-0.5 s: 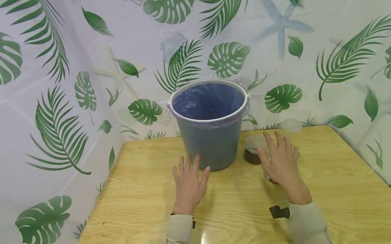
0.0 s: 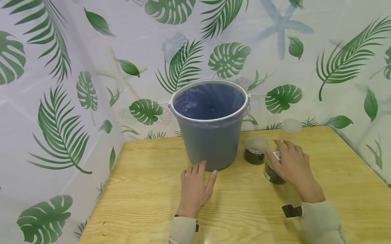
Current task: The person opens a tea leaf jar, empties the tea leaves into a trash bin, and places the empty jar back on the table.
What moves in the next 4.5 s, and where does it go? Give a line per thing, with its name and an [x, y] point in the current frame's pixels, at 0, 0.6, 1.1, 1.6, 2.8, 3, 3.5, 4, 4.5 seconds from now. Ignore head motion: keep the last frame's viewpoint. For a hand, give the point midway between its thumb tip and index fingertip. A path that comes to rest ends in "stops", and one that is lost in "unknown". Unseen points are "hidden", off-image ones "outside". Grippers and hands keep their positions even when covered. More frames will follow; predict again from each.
wide clear plastic tea jar: [274, 174] [273, 174] [274, 174] [266, 169] [229, 172] [229, 172] [228, 171] [230, 174] [233, 178]
round floral-patterned lid: [279, 157] [278, 160] [278, 160] [271, 154] [236, 159] [235, 160] [236, 163] [240, 167] [246, 173]
left hand: [216, 162] [221, 165] [223, 167] [231, 166] [240, 163] [238, 163] [237, 166] [239, 168] [243, 175]
right hand: [270, 144] [270, 155] [271, 155] [263, 150] [229, 156] [228, 158] [229, 159] [235, 164] [242, 172]

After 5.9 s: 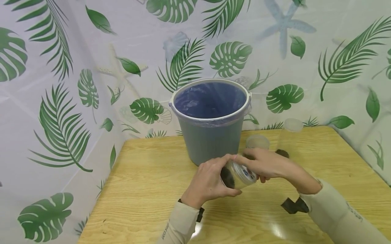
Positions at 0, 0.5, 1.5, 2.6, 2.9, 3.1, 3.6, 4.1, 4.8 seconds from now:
wide clear plastic tea jar: [232, 176] [231, 176] [232, 178] [229, 176] [229, 175] [229, 174] [231, 172] [236, 172] [240, 175]
round floral-patterned lid: [244, 171] [243, 170] [246, 174] [242, 170] [242, 168] [245, 166] [263, 153] [300, 138] [318, 146]
right hand: [237, 157] [242, 165] [254, 176] [236, 156] [235, 159] [237, 162] [253, 154] [287, 136] [309, 143]

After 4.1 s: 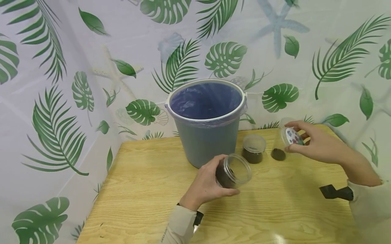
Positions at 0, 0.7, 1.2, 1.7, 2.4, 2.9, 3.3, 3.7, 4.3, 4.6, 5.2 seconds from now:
wide clear plastic tea jar: [233, 172] [237, 175] [234, 175] [234, 174] [198, 152] [170, 122] [168, 101] [173, 89] [189, 88] [198, 90] [198, 93]
round floral-patterned lid: [293, 138] [312, 145] [299, 148] [303, 150] stops
left hand: [236, 169] [240, 171] [238, 173] [237, 171] [207, 151] [182, 124] [179, 104] [184, 94] [196, 92] [204, 95] [205, 97]
right hand: [282, 135] [304, 142] [294, 145] [302, 134] [297, 97] [257, 98] [238, 102] [236, 101] [240, 102] stops

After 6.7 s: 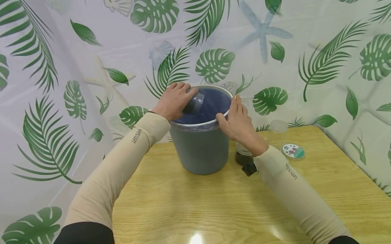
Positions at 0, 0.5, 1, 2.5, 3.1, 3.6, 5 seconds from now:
wide clear plastic tea jar: [193, 103] [193, 104] [192, 105] [181, 94] [179, 104] [215, 164] [309, 172]
left hand: [198, 103] [198, 104] [197, 104] [188, 95] [190, 104] [225, 158] [303, 169]

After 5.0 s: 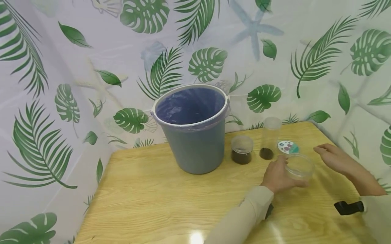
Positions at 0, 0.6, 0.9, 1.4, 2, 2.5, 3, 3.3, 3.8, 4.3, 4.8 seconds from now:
wide clear plastic tea jar: [299, 169] [302, 172] [281, 178] stops
tall narrow clear jar: [269, 141] [269, 141] [269, 141] [269, 141] [260, 141] [257, 139] [225, 158] [210, 171] [202, 176] [202, 175] [207, 181]
small translucent white lid: [272, 123] [272, 123] [272, 123] [272, 123] [271, 123] [272, 118] [247, 131] [229, 145] [222, 153] [225, 155] [228, 165]
left hand: [296, 165] [298, 167] [289, 169] [254, 172] [218, 173] [213, 174] [221, 168] [224, 169] [220, 173] [216, 173] [215, 179]
right hand: [313, 143] [312, 140] [303, 135] [281, 119] [266, 122] [265, 120] [240, 133] [223, 147] [217, 154] [221, 156] [225, 166]

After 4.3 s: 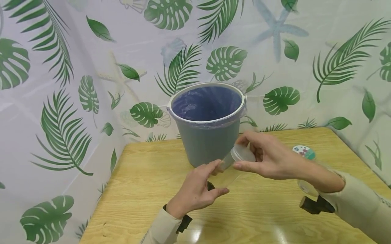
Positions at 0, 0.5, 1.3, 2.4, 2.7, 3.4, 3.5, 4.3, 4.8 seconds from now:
tall narrow clear jar: [225, 172] [226, 179] [228, 176] [224, 176] [223, 176] [225, 176] [225, 177] [221, 175] [203, 158]
small translucent white lid: [243, 155] [246, 165] [249, 166] [260, 145] [274, 128] [275, 144] [275, 146] [275, 153] [275, 153]
left hand: [231, 173] [230, 179] [227, 175] [221, 176] [220, 177] [223, 180] [223, 180] [219, 178] [204, 164]
right hand: [238, 155] [242, 166] [250, 143] [256, 145] [268, 129] [270, 142] [271, 144] [273, 143] [269, 107]

